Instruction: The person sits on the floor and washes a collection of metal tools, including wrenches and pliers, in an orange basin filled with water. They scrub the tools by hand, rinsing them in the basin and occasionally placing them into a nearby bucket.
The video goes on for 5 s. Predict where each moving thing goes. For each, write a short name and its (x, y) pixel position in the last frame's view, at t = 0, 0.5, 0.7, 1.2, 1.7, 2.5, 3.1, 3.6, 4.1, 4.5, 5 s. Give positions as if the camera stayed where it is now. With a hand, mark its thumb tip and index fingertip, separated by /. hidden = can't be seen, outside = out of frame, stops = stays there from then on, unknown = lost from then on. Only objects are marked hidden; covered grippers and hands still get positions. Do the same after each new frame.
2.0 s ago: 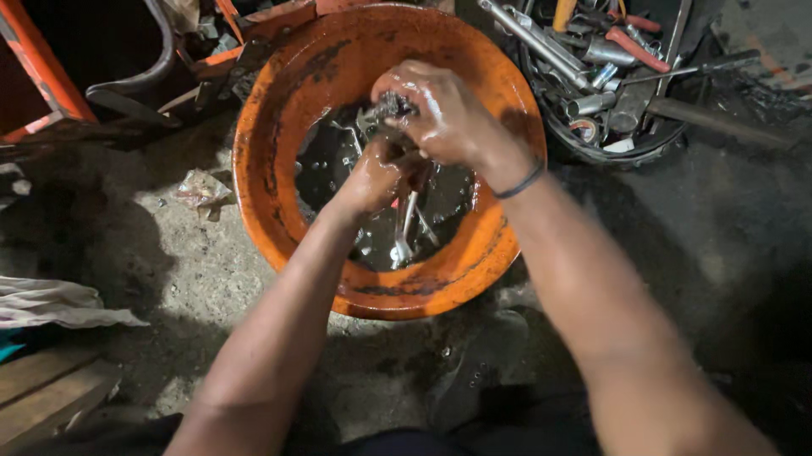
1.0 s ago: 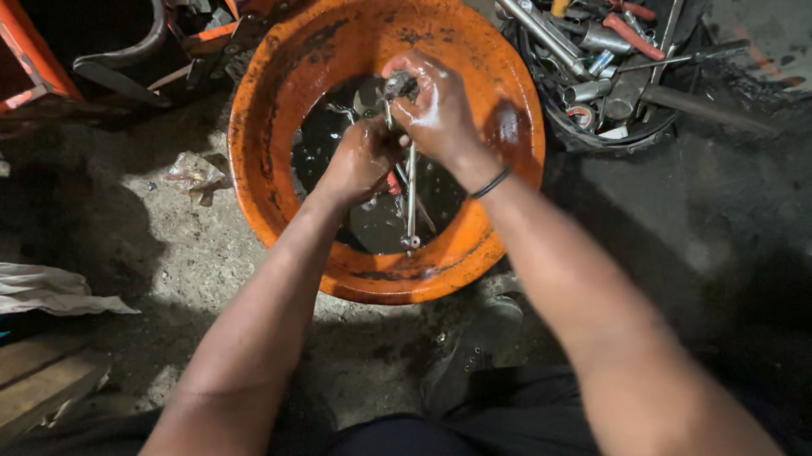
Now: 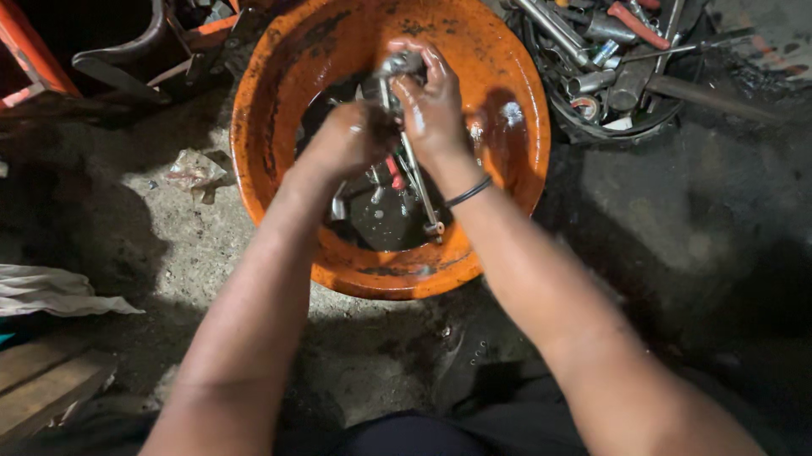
large steel ring spanner: (368, 137) (355, 128) (355, 131) (348, 144) (367, 152) (344, 133) (407, 145) (363, 135) (348, 135) (350, 135) (359, 139)
grey scrubbing rag: (402, 65) (407, 92) (409, 102) (412, 123) (382, 199) (422, 157) (490, 72) (465, 80) (439, 88) (418, 94) (403, 105)
left hand: (392, 142)/(391, 129) (349, 70)/(367, 65) (315, 48)/(356, 56) (359, 60)/(352, 75) (398, 87)/(385, 93) (232, 44)/(255, 64) (394, 166)/(380, 157) (378, 120)/(395, 86) (356, 105)/(371, 58) (361, 75)/(375, 69) (385, 62)/(393, 97)
right hand: (398, 82)/(399, 51) (445, 158)/(456, 150) (456, 168)/(458, 161) (409, 147)/(410, 118) (367, 199)/(366, 182) (418, 175)/(411, 162) (478, 72)/(481, 76) (463, 157)/(464, 139) (446, 181)/(451, 179) (426, 119)/(426, 89) (402, 129)/(394, 85)

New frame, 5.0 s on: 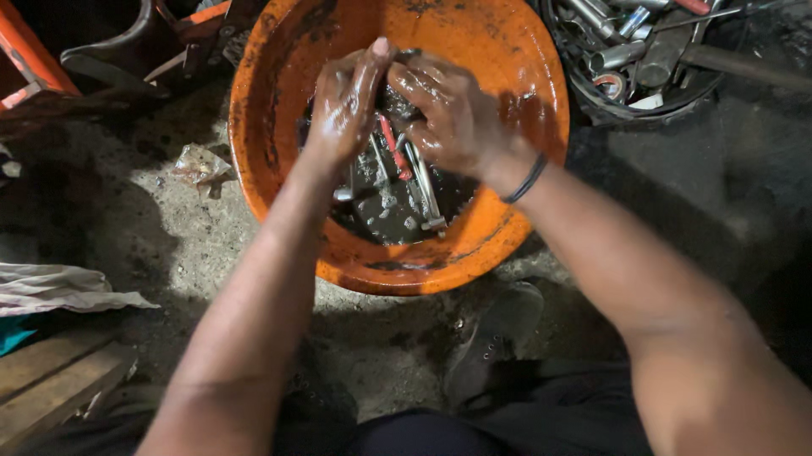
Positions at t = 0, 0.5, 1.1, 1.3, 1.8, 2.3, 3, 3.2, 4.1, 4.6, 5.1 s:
large steel ring spanner: (355, 129) (354, 127) (343, 127) (341, 128) (349, 132) (376, 94) (388, 81) (387, 85) (387, 39) outside outside
grey scrubbing rag: (401, 91) (431, 68) (434, 70) (435, 71) (438, 74) (395, 42) (395, 29) (394, 38) (435, 111) (445, 129) (445, 129)
left hand: (380, 44)/(390, 82) (365, 42)/(384, 66) (348, 48)/(357, 55) (358, 51)/(362, 53) (371, 45)/(368, 51) (401, 75)/(401, 49) (427, 110)/(433, 112) (420, 121)/(423, 135) (398, 46)/(386, 42) (412, 69)/(385, 38) (409, 135)/(374, 50)
right hand: (401, 116)/(390, 69) (463, 37)/(434, 56) (453, 179)/(460, 176) (457, 167)/(461, 166) (444, 85)/(422, 63) (378, 49)/(369, 34) (376, 45)/(359, 25) (374, 40)/(359, 23) (411, 151)/(394, 127) outside outside

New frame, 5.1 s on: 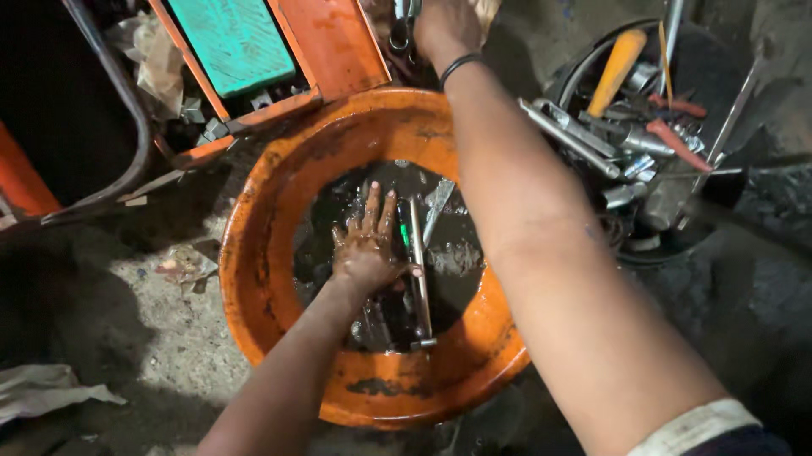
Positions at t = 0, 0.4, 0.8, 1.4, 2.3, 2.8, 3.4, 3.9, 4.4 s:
grey scrubbing rag: (454, 258) (454, 258) hidden hidden hidden hidden (450, 280) (448, 264) (445, 242)
slim steel ring spanner: hidden hidden hidden hidden hidden (399, 264) (400, 317) (400, 314) (399, 311)
left hand: (418, 276)/(389, 190) (419, 277)/(390, 192) (417, 276)/(382, 218) (370, 288)/(357, 275) (433, 285)/(419, 276) (413, 282)/(405, 291) (409, 281)/(419, 290) (365, 262)/(401, 258) (408, 277)/(426, 272)
right hand: (430, 3)/outside (379, 82)/(391, 97) (450, 279)/(448, 273) (453, 257)/(452, 256) (460, 305)/(460, 290) (481, 293)/(478, 260) (480, 271)/(474, 251) (374, 277)/(394, 275) (463, 225)/(447, 235)

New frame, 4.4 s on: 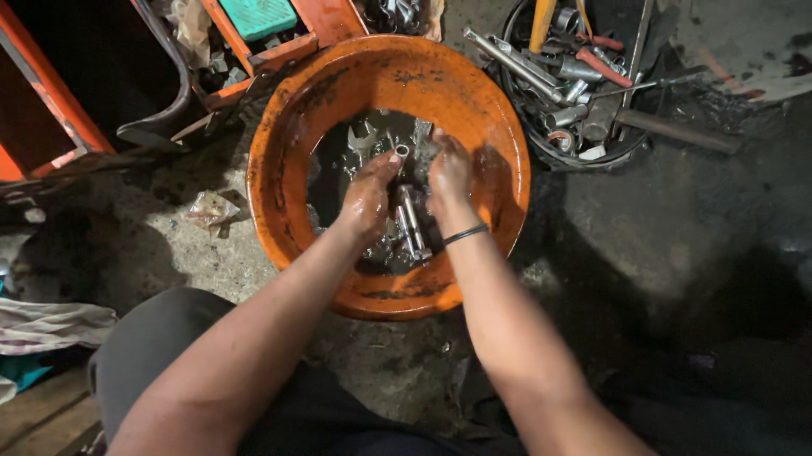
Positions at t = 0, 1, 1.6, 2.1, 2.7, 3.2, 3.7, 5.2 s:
grey scrubbing rag: (425, 146) (421, 168) (387, 148) (440, 184) (385, 182) (386, 168) (377, 205) (474, 163)
slim steel ring spanner: (391, 193) (351, 188) (355, 192) (359, 195) hidden hidden (394, 170) (415, 189)
left hand: (395, 161)/(410, 160) (368, 157)/(373, 164) (370, 143)/(369, 157) (361, 147)/(374, 167) (374, 152)/(388, 153) (367, 152)/(385, 151) (376, 169)/(385, 163) (379, 221)/(375, 215)
right hand: (437, 127)/(428, 145) (418, 186)/(409, 172) (382, 155)/(381, 142) (440, 211)/(446, 198) (388, 164)/(381, 156) (376, 171)/(372, 157) (371, 185)/(376, 169) (459, 156)/(468, 160)

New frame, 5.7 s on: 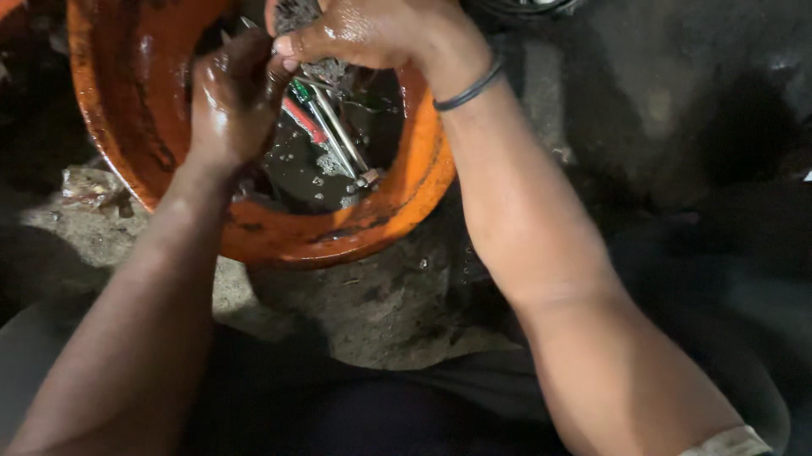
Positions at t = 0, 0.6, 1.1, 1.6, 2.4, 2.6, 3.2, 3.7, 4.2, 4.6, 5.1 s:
grey scrubbing rag: (308, 32) (296, 23) outside hidden hidden hidden hidden (218, 31) (185, 35) (235, 65) (190, 3)
slim steel ring spanner: (264, 101) (288, 117) (264, 92) (239, 58) (184, 27) (126, 24) (190, 34) (188, 41) (167, 48) (189, 47) (231, 82)
left hand: (297, 58)/(283, 61) (301, 84)/(306, 73) (270, 42)/(271, 27) (214, 6)/(240, 11) (169, 15)/(188, 7) (104, 13)/(121, 8) (165, 24)/(191, 16) (164, 21)/(185, 11) (136, 12)/(171, 15) (178, 26)/(196, 16) (243, 82)/(244, 50)
right hand: (290, 54)/(289, 41) outside outside outside (358, 70)/(358, 65) (309, 45)/(324, 47) (364, 71)/(365, 50) (226, 45)/(215, 21) (191, 41)/(161, 23) (225, 36)/(222, 14) outside

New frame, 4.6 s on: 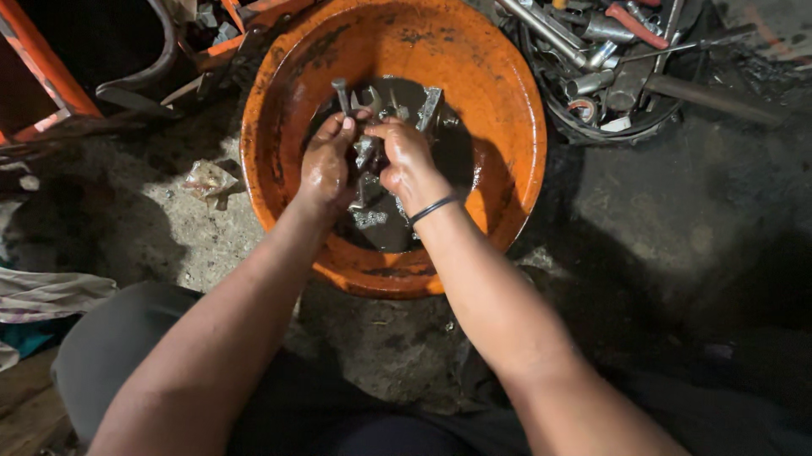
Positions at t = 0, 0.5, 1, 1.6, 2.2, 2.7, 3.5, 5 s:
grey scrubbing rag: (368, 152) (366, 113) (363, 142) (398, 173) (450, 138) (446, 142) (438, 149) hidden
slim steel ring spanner: (350, 137) (364, 164) (349, 151) (329, 116) (360, 118) (390, 105) outside hidden
left hand: (349, 123)/(363, 119) (372, 166)/(382, 145) (351, 133)/(356, 132) (310, 100)/(316, 93) (344, 99)/(347, 99) (399, 146)/(418, 107) (376, 194)/(340, 138) (406, 186)/(391, 171)
right hand: (370, 132)/(373, 118) (356, 110)/(371, 107) (353, 134)/(360, 132) (397, 180)/(385, 169) (445, 131)/(454, 127) (435, 82)/(409, 117) outside/(410, 4) (455, 209)/(458, 174)

